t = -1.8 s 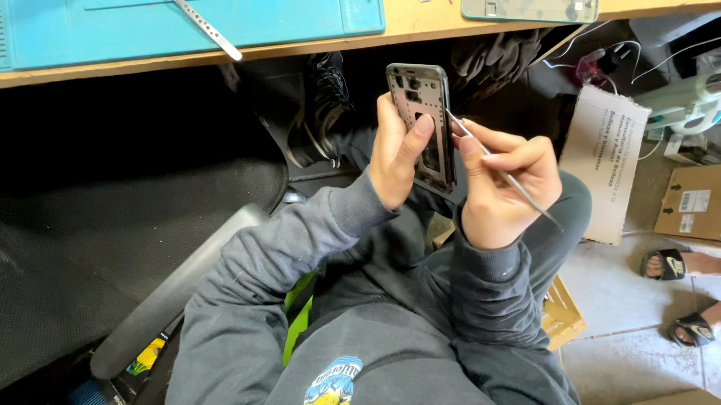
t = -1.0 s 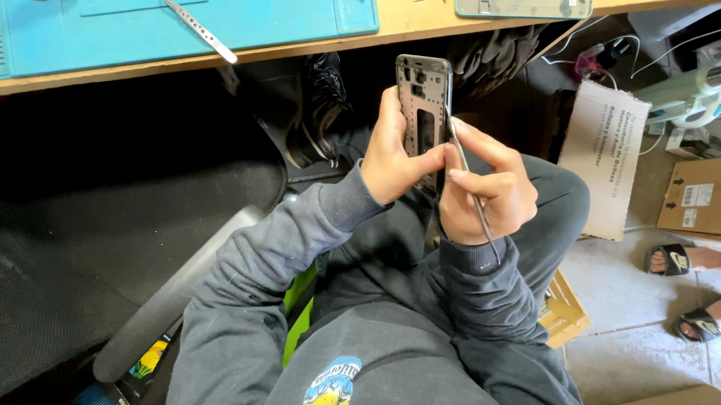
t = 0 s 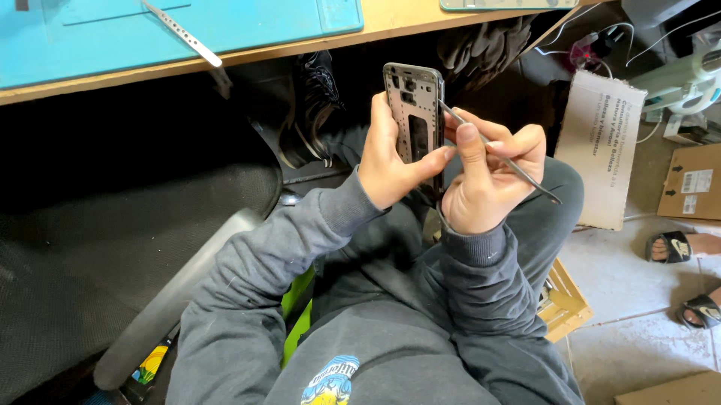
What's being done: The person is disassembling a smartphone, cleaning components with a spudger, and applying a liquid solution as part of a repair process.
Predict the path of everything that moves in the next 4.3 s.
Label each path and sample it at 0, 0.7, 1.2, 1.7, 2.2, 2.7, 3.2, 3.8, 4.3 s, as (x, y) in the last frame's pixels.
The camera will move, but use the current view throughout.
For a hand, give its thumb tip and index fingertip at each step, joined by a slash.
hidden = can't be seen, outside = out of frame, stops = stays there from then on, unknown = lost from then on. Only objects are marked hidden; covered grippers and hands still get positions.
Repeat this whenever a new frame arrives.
silver phone midframe: (416, 130) (413, 131) (420, 132) (417, 136) (417, 133) (432, 142) (436, 146) (437, 135) (421, 145)
dark phone back cover: (440, 130) (443, 126) (447, 130) (441, 131) (441, 125) (460, 122) (465, 123) (464, 111) (473, 123)
metal spudger: (500, 155) (498, 173) (506, 157) (481, 172) (506, 178) (587, 169) (582, 159) (561, 121) (558, 109)
left hand: (444, 151)/(411, 98) (447, 151)/(397, 96) (444, 156)/(409, 103) (450, 161)/(408, 111) (440, 156)/(401, 106) (431, 161)/(435, 103) (436, 169)/(442, 112) (416, 161)/(445, 87) (422, 176)/(450, 101)
right hand: (470, 120)/(492, 150) (455, 127)/(478, 163) (470, 120)/(495, 149) (445, 121)/(459, 162) (456, 137)/(489, 165) (529, 133)/(570, 137) (498, 131)/(532, 145) (486, 113)/(516, 119) (490, 102)/(523, 108)

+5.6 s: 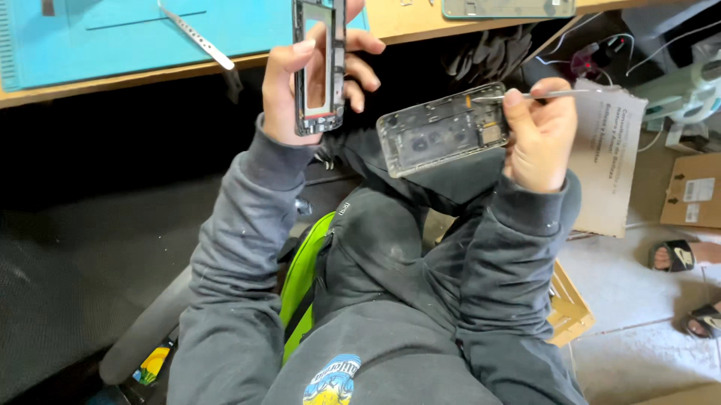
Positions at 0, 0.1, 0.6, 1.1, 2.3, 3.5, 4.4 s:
silver phone midframe: (319, 62) (330, 61) (411, 107) (356, 95) (158, 104) (114, 56) (103, 64)
dark phone back cover: (444, 129) (440, 139) (416, 143) (381, 130) (299, 97) (297, 68) (267, 103)
metal spudger: (539, 96) (538, 94) (503, 82) (531, 49) (380, 109) (365, 86) hidden
left hand: (310, 50)/(360, 8) (327, 55)/(371, 26) (400, 114)/(444, 138) (350, 107)/(411, 122) (190, 100)/(171, 73) (120, 68)/(117, 115) (224, 99)/(221, 112)
right hand: (510, 91)/(538, 95) (503, 92)/(530, 97) (460, 89)/(486, 84) (501, 41)/(517, 36) (352, 113)/(353, 127) (343, 90)/(348, 107) (319, 117)/(342, 57)

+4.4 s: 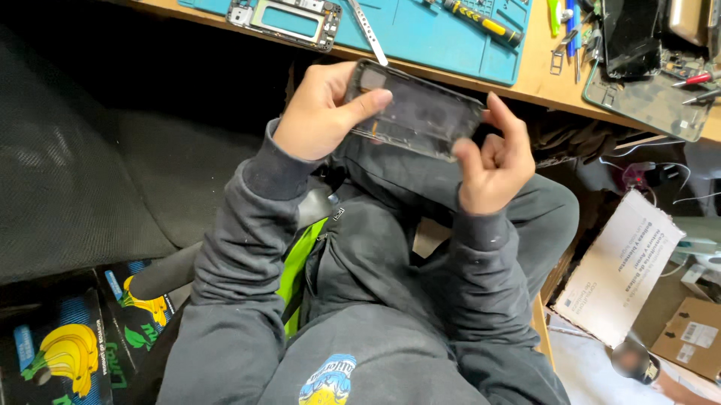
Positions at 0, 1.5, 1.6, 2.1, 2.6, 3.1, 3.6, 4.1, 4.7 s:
dark phone back cover: (417, 111) (412, 115) (416, 114) (425, 118) (415, 116) (428, 130) (431, 130) (429, 129) (438, 142)
metal spudger: hidden hidden (503, 173) (512, 189) (505, 167) (496, 159) (504, 167) (500, 171) (504, 162)
black plastic inner frame piece: hidden (466, 123) (471, 133) (486, 135) (471, 128) (482, 139) (483, 141) (481, 143) (495, 117)
left hand: (388, 94)/(376, 103) (385, 93)/(385, 101) (387, 96)/(387, 100) (392, 102)/(391, 102) (383, 98)/(384, 100) (420, 122)/(393, 117) (423, 124)/(403, 120) (423, 124)/(401, 119) (389, 89)/(411, 143)
right hand: (456, 141)/(496, 99) (455, 132)/(473, 119) (459, 139)/(481, 125) (472, 139)/(495, 130) (462, 144)/(483, 120) (451, 142)/(479, 154) (458, 140)/(478, 146) (458, 138)/(476, 149) (486, 125)/(500, 115)

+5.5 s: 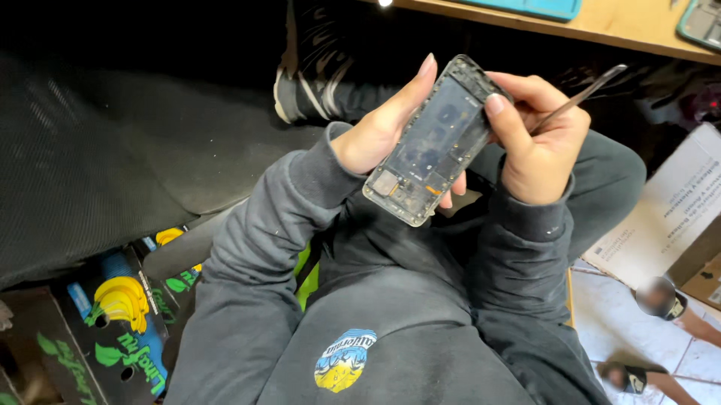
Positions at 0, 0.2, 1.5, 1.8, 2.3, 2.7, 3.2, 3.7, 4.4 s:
dark phone back cover: (436, 141) (436, 138) (433, 157) (464, 181) (460, 169) (417, 141) (446, 142) (461, 140) (435, 138)
metal spudger: (555, 114) (557, 113) (521, 250) (601, 234) (685, 143) (671, 89) (661, 132) (615, 174) (553, 80)
black plastic inner frame piece: (479, 81) (477, 78) hidden hidden hidden (445, 82) hidden hidden (462, 131)
left hand: (430, 61)/(480, 155) (425, 56)/(486, 154) (477, 219)/(484, 202) (456, 192)/(478, 189) (469, 198)/(475, 183) (426, 99)/(435, 67) (435, 121)/(473, 126) (465, 149)/(478, 144) (449, 119)/(471, 118)
right hand: (492, 96)/(491, 79) (492, 95)/(493, 80) (511, 187)/(509, 184) (509, 188)/(591, 169) (674, 139)/(616, 148) (606, 118)/(617, 136) (711, 150)/(664, 91) (595, 167)/(633, 180) (527, 83)/(532, 82)

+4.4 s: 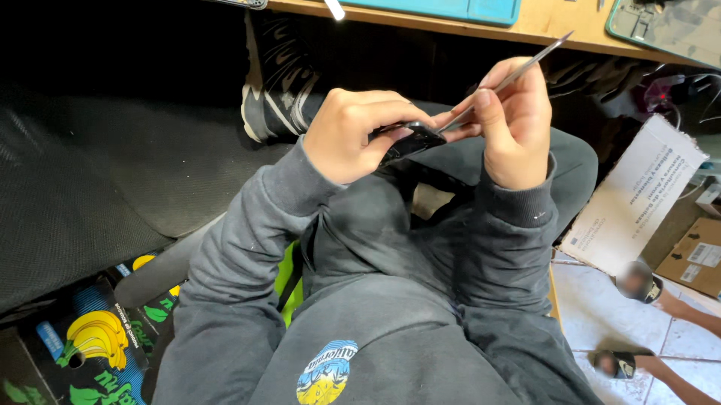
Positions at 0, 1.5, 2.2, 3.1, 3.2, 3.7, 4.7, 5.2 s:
dark phone back cover: (400, 144) (382, 145) (372, 155) (374, 146) (372, 139) (373, 123) (398, 159) (397, 162)
metal spudger: (504, 83) (495, 95) (471, 104) (498, 120) (520, 120) (432, 232) (610, 296) (631, 312)
black plastic inner frame piece: (426, 136) (415, 119) (425, 122) (406, 228) (406, 228) (408, 213) (613, 219) (630, 235)
left hand: (412, 125)/(432, 124) (402, 116)/(420, 105) (405, 121)/(419, 110) (388, 111)/(408, 95) (382, 97)/(399, 82) (368, 74)/(373, 72) (411, 124)/(426, 109) (411, 127)/(424, 112)
right hand: (480, 87)/(486, 86) (462, 96)/(475, 98) (449, 102)/(474, 103) (501, 93)/(520, 92) (453, 136)/(500, 154) (409, 229)/(421, 233) (610, 240)/(606, 233) (644, 257)/(634, 245)

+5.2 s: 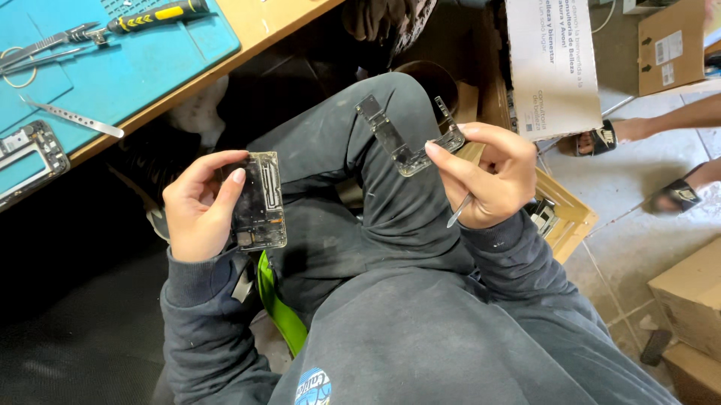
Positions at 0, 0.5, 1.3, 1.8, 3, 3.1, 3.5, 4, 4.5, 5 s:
dark phone back cover: (257, 201) (280, 202) (284, 191) (280, 186) (291, 206) (291, 205) (296, 200) (297, 198) (323, 185) (304, 198)
metal spudger: (471, 195) (470, 158) (469, 113) (354, 197) (372, 217) (371, 215) (376, 220) (367, 199) (372, 211) (378, 225)
black plastic inner frame piece: (406, 144) (500, 50) hidden hidden hidden hidden hidden hidden hidden hidden
left hand: (245, 170)/(246, 152) (255, 172)/(255, 159) (258, 175)/(250, 143) (247, 190)/(190, 136) (252, 208)/(200, 156) (255, 210)/(200, 155) (264, 209)/(209, 161) (290, 248)/(201, 161) (239, 223)/(216, 165) (236, 205)/(223, 157)
right hand: (445, 146)/(433, 143) (490, 68)/(505, 56) (434, 113)/(435, 108) (328, 212)/(325, 199) (357, 241)/(348, 214) (356, 239)/(348, 213) (352, 238)/(349, 214) (350, 217)/(339, 203) (346, 212)/(341, 200) (352, 240)/(350, 212)

